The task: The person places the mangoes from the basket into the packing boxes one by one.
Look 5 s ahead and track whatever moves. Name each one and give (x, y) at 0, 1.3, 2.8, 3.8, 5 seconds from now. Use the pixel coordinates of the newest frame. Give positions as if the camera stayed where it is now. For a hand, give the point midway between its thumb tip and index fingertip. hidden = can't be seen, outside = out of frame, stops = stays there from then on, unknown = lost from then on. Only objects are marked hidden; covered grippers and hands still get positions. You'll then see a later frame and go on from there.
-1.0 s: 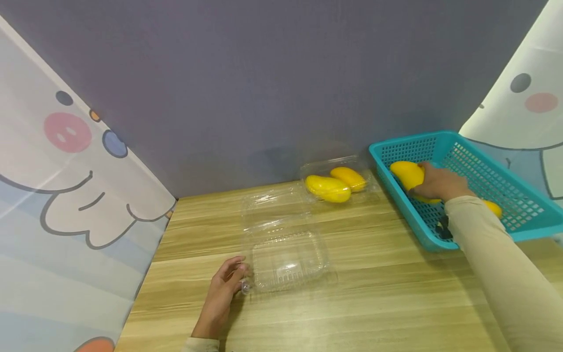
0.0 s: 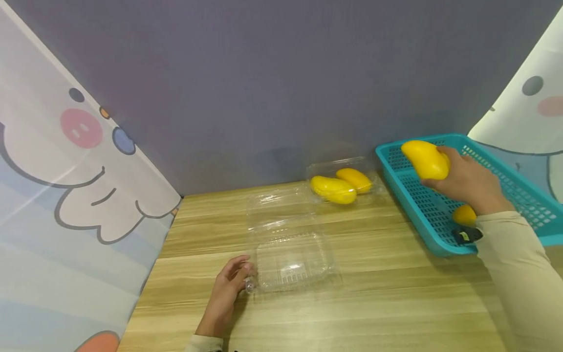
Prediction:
large yellow mango: (426, 159) (401, 185) (372, 200) (355, 212) (341, 224)
right hand: (438, 161) (409, 185) (378, 204) (363, 218) (350, 230)

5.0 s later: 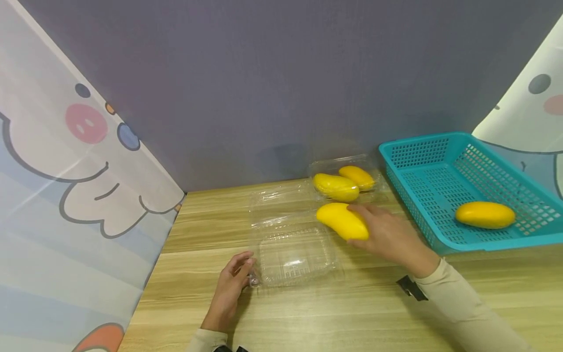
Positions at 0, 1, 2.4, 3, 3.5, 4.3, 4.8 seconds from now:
large yellow mango: (343, 221) (334, 223) (306, 250) (298, 251) (296, 251) (287, 252) (282, 253)
right hand: (352, 227) (347, 231) (309, 258) (308, 259) (304, 258) (293, 261) (287, 263)

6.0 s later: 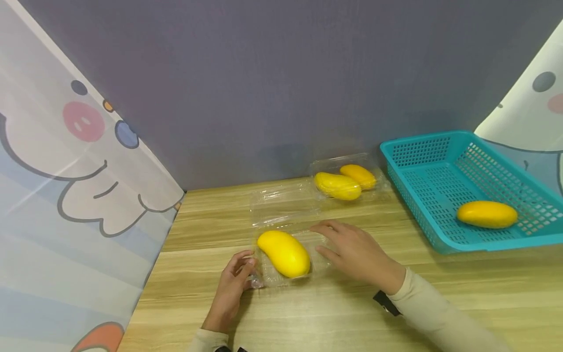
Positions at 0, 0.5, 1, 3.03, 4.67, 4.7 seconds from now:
clear plastic clamshell box: (291, 239) (291, 239) (291, 239) (288, 227) stops
left hand: (251, 261) (250, 260) (251, 259) (247, 246) stops
right hand: (314, 243) (366, 223) (414, 203) unknown

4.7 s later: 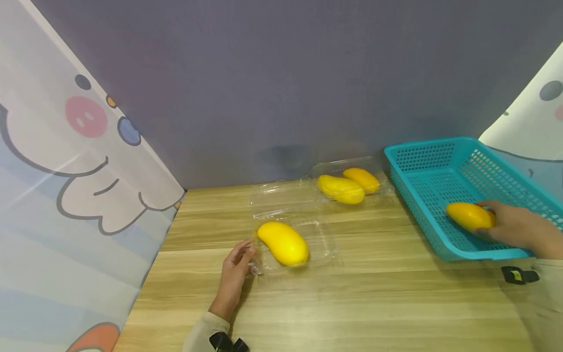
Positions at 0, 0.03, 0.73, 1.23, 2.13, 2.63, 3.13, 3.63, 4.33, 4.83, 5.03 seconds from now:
small orange-yellow mango: hidden hidden (468, 199) (454, 202) (441, 203) (437, 203) (413, 208) (385, 212) (342, 223) (316, 236) (312, 236)

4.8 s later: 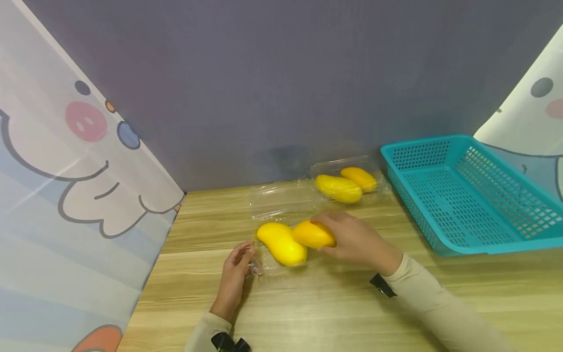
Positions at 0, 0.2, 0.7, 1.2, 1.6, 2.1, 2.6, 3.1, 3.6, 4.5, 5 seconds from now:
left hand: (249, 249) (249, 250) (250, 250) (251, 250) (251, 251) (251, 251) (251, 251) (250, 250) (247, 233) stops
right hand: (317, 239) (312, 241) (314, 238) (313, 240) (311, 243) (311, 243) (314, 242) (326, 220) stops

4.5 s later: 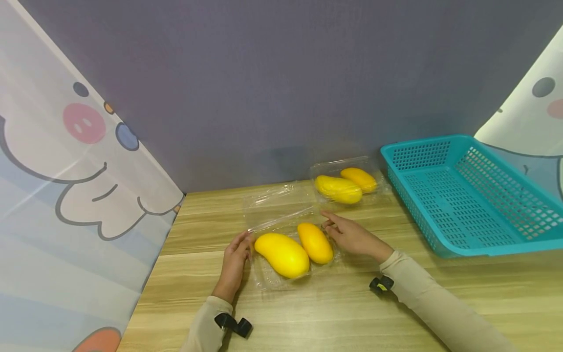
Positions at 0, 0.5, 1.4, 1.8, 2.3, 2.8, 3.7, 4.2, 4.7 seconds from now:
clear plastic clamshell box: (289, 238) (289, 237) (284, 229) (284, 227) (284, 230) (286, 238) stops
left hand: (246, 237) (245, 235) (243, 235) (243, 235) (237, 227) (229, 222) (233, 236) (232, 252) (238, 265)
right hand: (325, 222) (325, 222) (324, 224) (338, 247) (337, 248) (337, 248) (336, 248) (332, 240) (334, 232)

